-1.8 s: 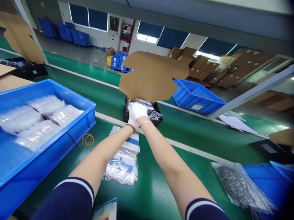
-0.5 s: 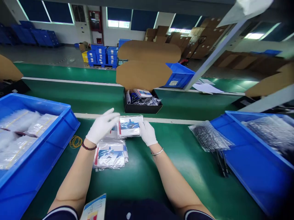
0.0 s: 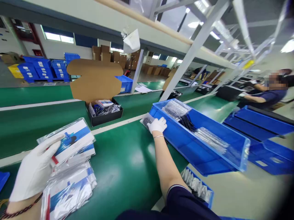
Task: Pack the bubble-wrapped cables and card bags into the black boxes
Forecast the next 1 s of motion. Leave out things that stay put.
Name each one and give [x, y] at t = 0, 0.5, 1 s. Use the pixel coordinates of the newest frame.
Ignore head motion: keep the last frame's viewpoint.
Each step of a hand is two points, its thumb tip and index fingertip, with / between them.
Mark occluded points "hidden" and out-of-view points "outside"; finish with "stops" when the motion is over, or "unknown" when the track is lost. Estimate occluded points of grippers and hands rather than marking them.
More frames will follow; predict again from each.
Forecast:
printed card in clear bag: [87, 142] [86, 143] [85, 154]
bubble-wrapped black cable: [148, 122] [122, 126] [72, 134]
right hand: [147, 123]/[149, 119] [126, 124]/[123, 117] [80, 138]/[78, 136]

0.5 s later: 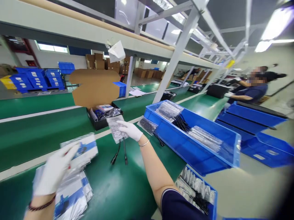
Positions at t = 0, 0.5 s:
printed card in clear bag: [80, 150] [79, 162]
bubble-wrapped black cable: [118, 130] [66, 143]
left hand: [78, 152]/[81, 147] [63, 146]/[68, 145]
right hand: [121, 129]/[118, 122] [73, 146]/[72, 144]

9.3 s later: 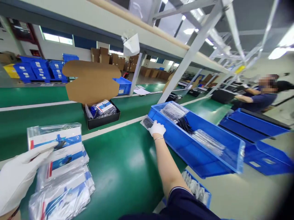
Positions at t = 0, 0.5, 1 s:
bubble-wrapped black cable: [148, 123] [100, 126] [66, 137]
right hand: [149, 128]/[154, 124] [106, 131]/[106, 123] [77, 140]/[76, 136]

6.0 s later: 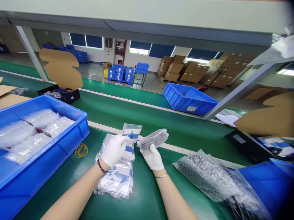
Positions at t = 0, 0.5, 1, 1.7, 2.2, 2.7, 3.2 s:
printed card in clear bag: [131, 134] [139, 142] [137, 139] [135, 139] [133, 136] [118, 124] [106, 99]
bubble-wrapped black cable: [153, 139] [150, 143] [150, 137] [151, 137] [146, 139] [149, 138] [149, 136]
left hand: [125, 143]/[132, 143] [127, 140]/[126, 138] [127, 142]/[122, 146] [131, 142]/[130, 135] [129, 139]/[126, 127] [114, 129]/[116, 128] [107, 100]/[104, 100]
right hand: [150, 145]/[143, 140] [149, 147]/[143, 142] [150, 142]/[144, 137] [149, 140]/[142, 139] [147, 142]/[138, 143] [149, 141]/[139, 139] [149, 139]/[140, 138]

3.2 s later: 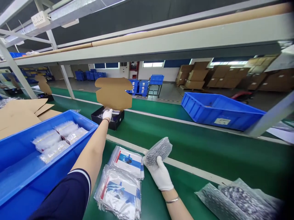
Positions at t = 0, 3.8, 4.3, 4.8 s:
printed card in clear bag: [115, 112] [175, 130] stops
printed card in clear bag: [128, 160] [141, 153] [138, 149] [135, 144]
bubble-wrapped black cable: hidden [239, 217] outside [172, 176]
left hand: [117, 113]/[114, 113] [134, 153]/[136, 151] unknown
right hand: [158, 155]/[149, 153] [150, 160]/[149, 161] outside unknown

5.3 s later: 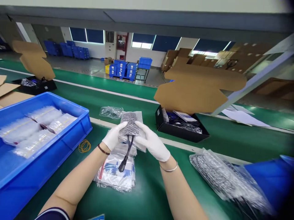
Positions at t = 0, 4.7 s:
bubble-wrapped black cable: [131, 124] [170, 125]
right hand: [136, 136]/[136, 122] [152, 134]/[145, 122]

